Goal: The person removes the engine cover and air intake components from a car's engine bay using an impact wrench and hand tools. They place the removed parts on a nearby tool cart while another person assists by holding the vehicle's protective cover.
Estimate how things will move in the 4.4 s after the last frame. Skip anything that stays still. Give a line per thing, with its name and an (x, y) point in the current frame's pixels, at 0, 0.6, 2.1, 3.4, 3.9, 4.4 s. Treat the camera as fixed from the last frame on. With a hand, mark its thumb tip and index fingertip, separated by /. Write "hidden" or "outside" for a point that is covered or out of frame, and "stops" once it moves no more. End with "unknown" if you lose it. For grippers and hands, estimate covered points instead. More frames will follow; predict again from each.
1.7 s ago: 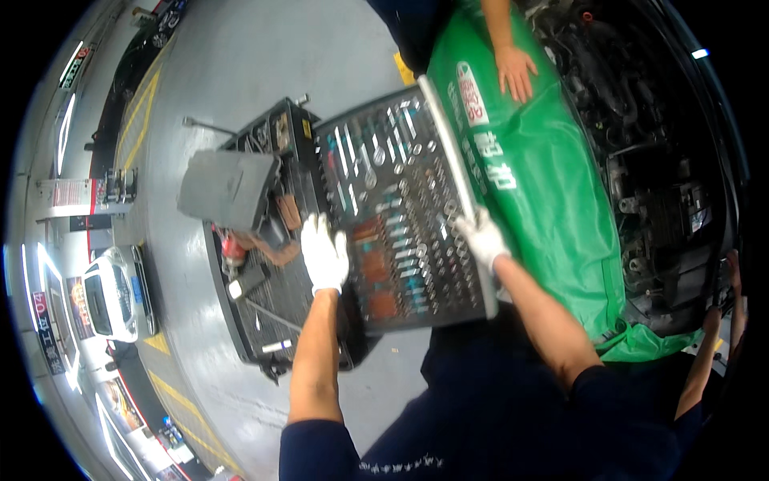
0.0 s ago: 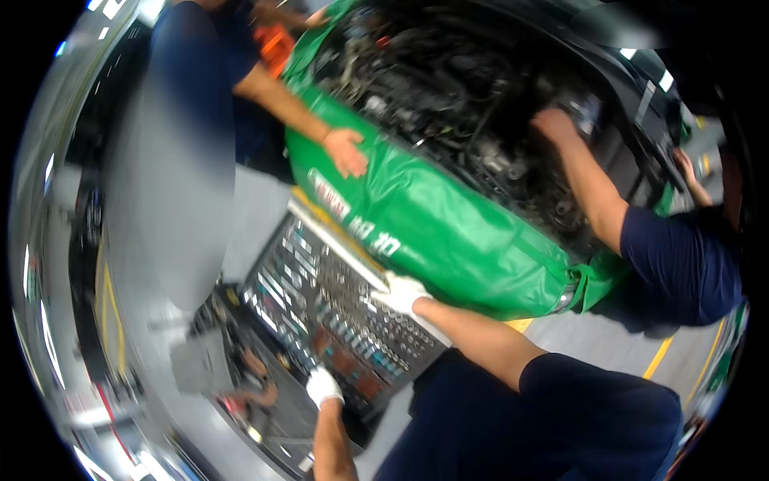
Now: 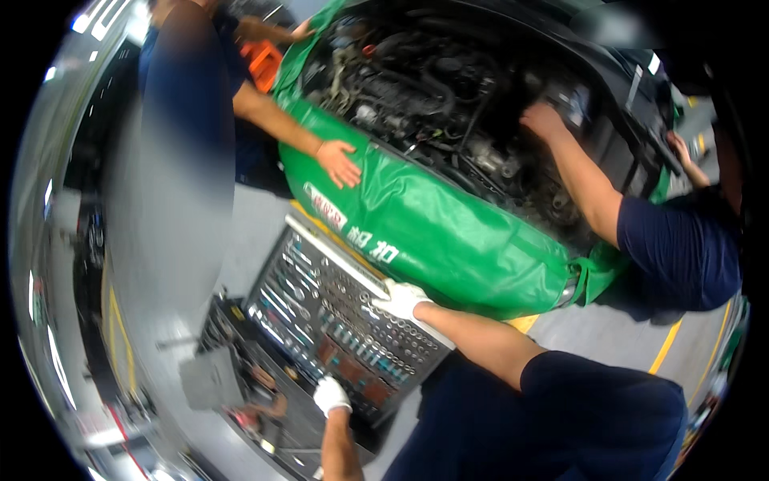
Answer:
cordless ratchet with extension bar: hidden (662, 148) (662, 148) (651, 144) (633, 134) (643, 235)
chrome socket: hidden hidden (400, 307) (421, 324) (402, 286) (417, 221)
left hand: (331, 383)/(329, 384) (332, 389)/(316, 382) (401, 316)/(401, 307) (412, 311)/(415, 325) (395, 266)/(405, 270) (382, 182)/(409, 174)
right hand: (373, 304)/(389, 289) (371, 303)/(382, 291) (564, 201)/(565, 193) (628, 127)/(628, 120) (621, 142)/(620, 139) (585, 246)/(569, 228)

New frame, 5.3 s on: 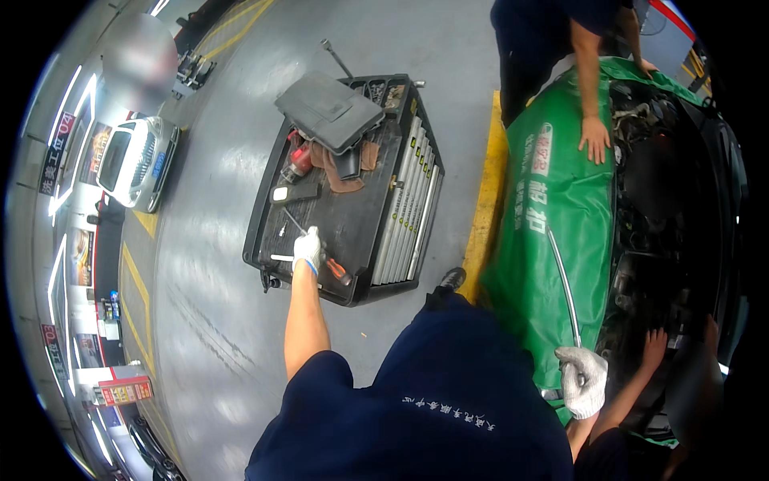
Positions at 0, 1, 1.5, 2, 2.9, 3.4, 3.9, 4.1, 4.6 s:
cordless ratchet with extension bar: (576, 375) (574, 358) (620, 431) (651, 415) (702, 334) (690, 325) (683, 323) (687, 316) (686, 328)
chrome socket: hidden (471, 225) (554, 296) (613, 333) hidden hidden hidden hidden hidden
left hand: (314, 222)/(321, 237) (464, 259)/(494, 226) (544, 317)/(557, 295) (600, 350)/(612, 337) (623, 240)/(615, 235) (626, 233)/(618, 232) stops
right hand: (569, 367)/(562, 356) (534, 350)/(537, 311) (596, 408)/(598, 383) (623, 403)/(632, 371) (694, 323)/(693, 329) (682, 319)/(680, 326) (671, 321)/(669, 331) (674, 315)/(672, 323) (673, 329)/(675, 334)

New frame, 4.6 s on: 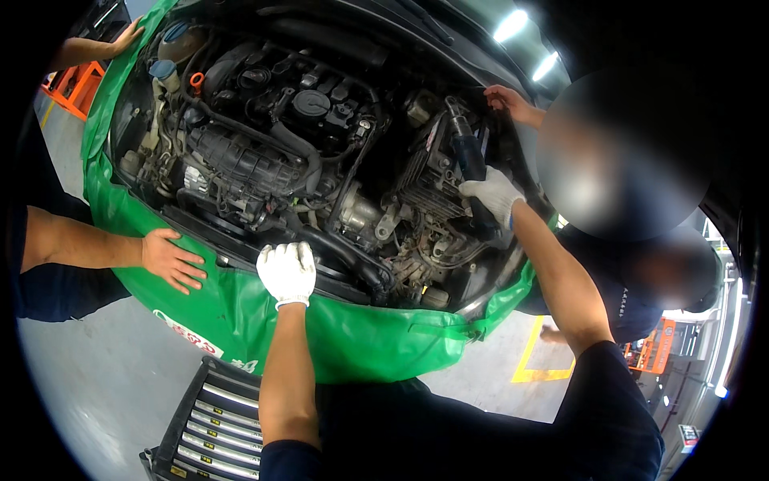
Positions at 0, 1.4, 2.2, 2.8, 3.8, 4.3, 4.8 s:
cordless ratchet with extension bar: (470, 162) (471, 166) (518, 227) (550, 367) outside outside hidden
chrome socket: hidden hidden (428, 150) (333, 351) outside hidden hidden
small metal battery clamp: hidden hidden (391, 160) (281, 377) hidden hidden hidden
left hand: (301, 243)/(296, 250) (394, 171)/(396, 153) (402, 169)/(403, 155) (306, 382)/(274, 363) outside outside outside
right hand: (461, 190)/(467, 181) (466, 198)/(476, 188) (507, 275)/(509, 248) (531, 399)/(515, 359) outside outside/(315, 479) (418, 230)/(424, 220)

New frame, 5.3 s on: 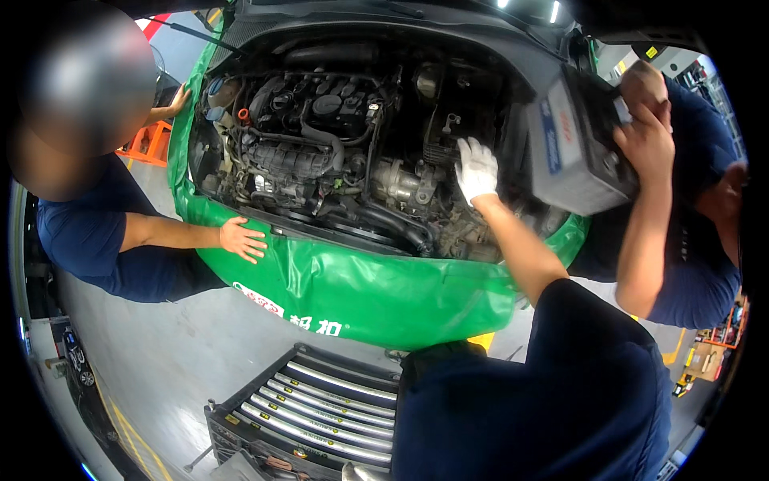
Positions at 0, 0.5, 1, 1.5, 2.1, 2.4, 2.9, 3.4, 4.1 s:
black plastic battery surround: (449, 153) (449, 153) (449, 153) (449, 153) (446, 158) (451, 153) (446, 171) (447, 178) (433, 188)
left hand: outside/(349, 478) outside/(358, 479) (360, 474)/(352, 471) (338, 358)/(332, 353) (422, 148)/(411, 153) (423, 151)/(419, 158) (421, 156)/(413, 160) (423, 163)/(418, 159) (415, 171)/(411, 167)
right hand: (460, 162)/(462, 142) (460, 156)/(458, 152) (445, 156)/(443, 155) (448, 151)/(457, 145) (473, 150)/(466, 161) (477, 160)/(473, 160) (473, 169)/(467, 171) (468, 196)/(467, 198) (415, 185)/(415, 178)

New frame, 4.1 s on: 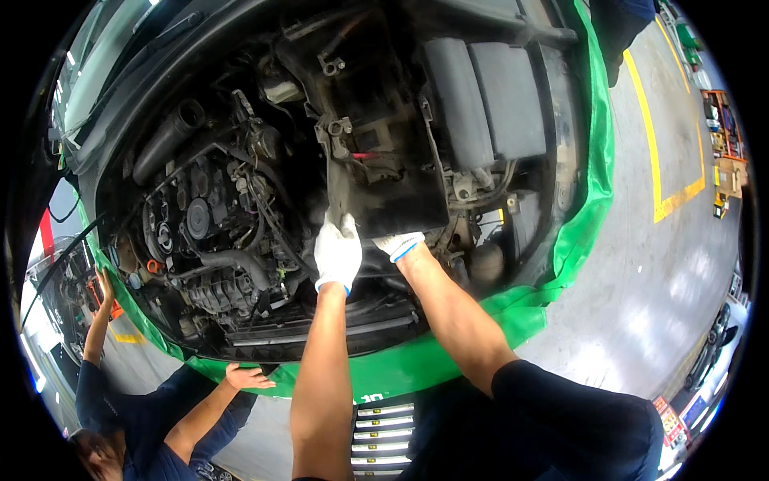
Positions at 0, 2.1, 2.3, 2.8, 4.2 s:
black plastic battery surround: (382, 210) (381, 408) (387, 430) outside outside
left hand: (346, 218)/(340, 208) outside outside outside (461, 473)/outside
right hand: (359, 212)/(355, 197) (427, 382)/(420, 372) (430, 407)/(423, 397) (441, 473)/(448, 467) outside

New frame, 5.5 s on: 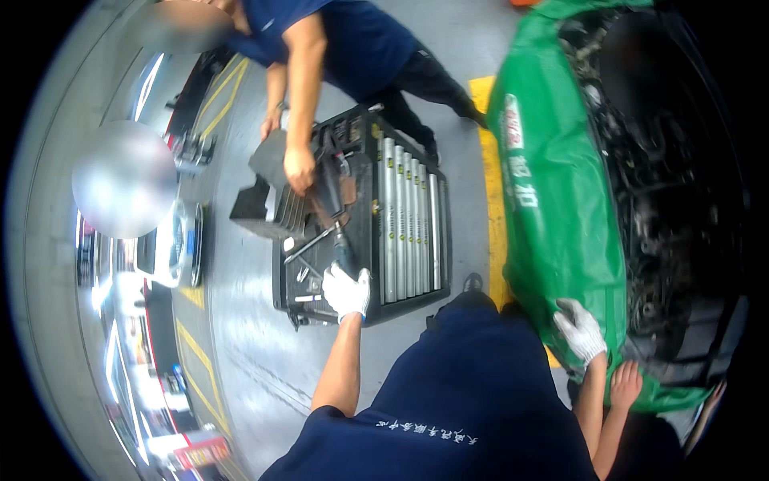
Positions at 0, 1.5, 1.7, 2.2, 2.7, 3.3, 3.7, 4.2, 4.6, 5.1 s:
cordless ratchet with extension bar: (344, 255) (370, 307) (381, 321) (374, 313) (372, 316) (384, 333) (392, 356) (506, 373) (593, 397) (585, 387)
chrome socket: (291, 259) (338, 272) (345, 284) (356, 263) (362, 269) (344, 279) hidden hidden hidden hidden
chrome socket: (304, 275) (304, 275) (304, 275) (304, 275) (304, 275) (295, 282) (313, 275) (382, 257) (474, 272) (554, 217)
left hand: (363, 272)/(332, 263) (324, 280)/(323, 276) (333, 291)/(336, 296) (327, 277)/(327, 277) (316, 282)/(314, 280) (298, 288)/(295, 277) (321, 272)/(322, 254) (393, 277)/(393, 265) (492, 293)/(484, 279) (569, 231)/(559, 222)
right hand: (556, 317)/(561, 303) (379, 320)/(370, 302) (388, 330)/(378, 315) (389, 321)/(380, 306) (390, 323)/(378, 308) (392, 343)/(384, 324) (378, 371)/(377, 338) (481, 403)/(501, 382) (568, 427)/(576, 405) (545, 427)/(569, 403)

